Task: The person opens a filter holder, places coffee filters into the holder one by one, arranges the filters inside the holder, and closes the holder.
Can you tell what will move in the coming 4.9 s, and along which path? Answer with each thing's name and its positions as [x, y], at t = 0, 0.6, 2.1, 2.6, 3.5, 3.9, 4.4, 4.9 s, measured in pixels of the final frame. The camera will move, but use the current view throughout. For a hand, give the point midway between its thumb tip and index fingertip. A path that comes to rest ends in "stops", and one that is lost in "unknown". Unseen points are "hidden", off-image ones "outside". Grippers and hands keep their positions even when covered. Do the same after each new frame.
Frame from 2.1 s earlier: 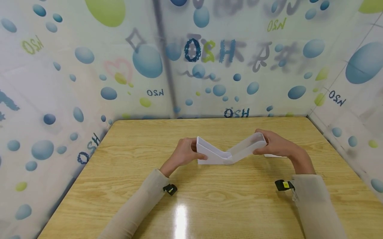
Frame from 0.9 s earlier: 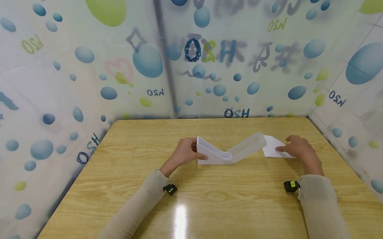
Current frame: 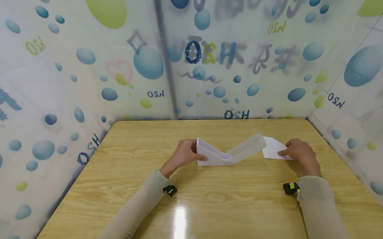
white fan-shaped paper coffee filter: [275, 149] [276, 149] [277, 148] [279, 146] [282, 141] [281, 133] [276, 127] [273, 123]
right hand: [281, 151] [282, 151] [290, 150] [291, 148] [295, 143] [294, 134] [290, 129] [286, 124]

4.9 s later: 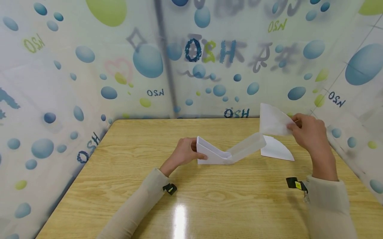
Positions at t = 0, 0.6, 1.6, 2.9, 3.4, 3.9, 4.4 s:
white fan-shaped paper coffee filter: [273, 121] [270, 118] [265, 117] [252, 120] [245, 121] [238, 124] [234, 125]
right hand: [286, 123] [283, 121] [279, 120] [264, 123] [258, 126] [250, 128] [246, 129]

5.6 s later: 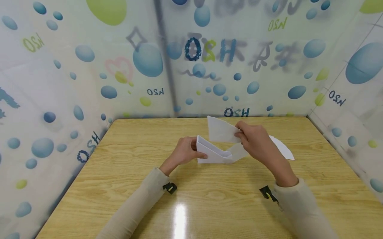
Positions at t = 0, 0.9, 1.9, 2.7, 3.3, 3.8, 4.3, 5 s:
white fan-shaped paper coffee filter: [221, 131] [211, 137] [210, 137] [211, 143] [211, 145] stops
right hand: [233, 134] [222, 139] [219, 139] [219, 141] [219, 144] [220, 145] stops

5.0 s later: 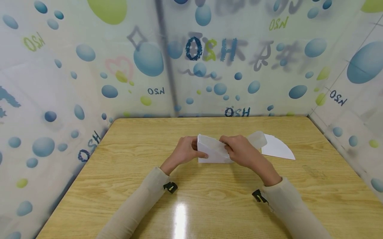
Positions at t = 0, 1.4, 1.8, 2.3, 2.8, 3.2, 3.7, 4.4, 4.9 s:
right hand: [219, 147] [216, 151] stops

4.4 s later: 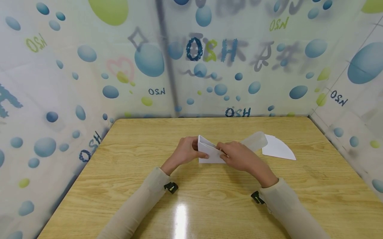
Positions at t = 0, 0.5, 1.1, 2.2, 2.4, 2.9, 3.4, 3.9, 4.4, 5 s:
right hand: [215, 154] [215, 153] [228, 139] [267, 121] [272, 122] [277, 129] [278, 139] [283, 144] [283, 148] [282, 150]

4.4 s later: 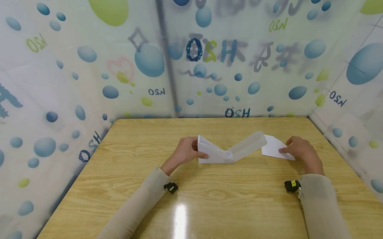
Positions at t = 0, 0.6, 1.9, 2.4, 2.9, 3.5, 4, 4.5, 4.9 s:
white fan-shaped paper coffee filter: [275, 147] [275, 148] [277, 145] [278, 145] [278, 142] [277, 133] [278, 125] [277, 119] [276, 115]
right hand: [282, 148] [282, 150] [291, 147] [292, 146] [294, 143] [292, 132] [294, 125] [293, 119] [294, 115]

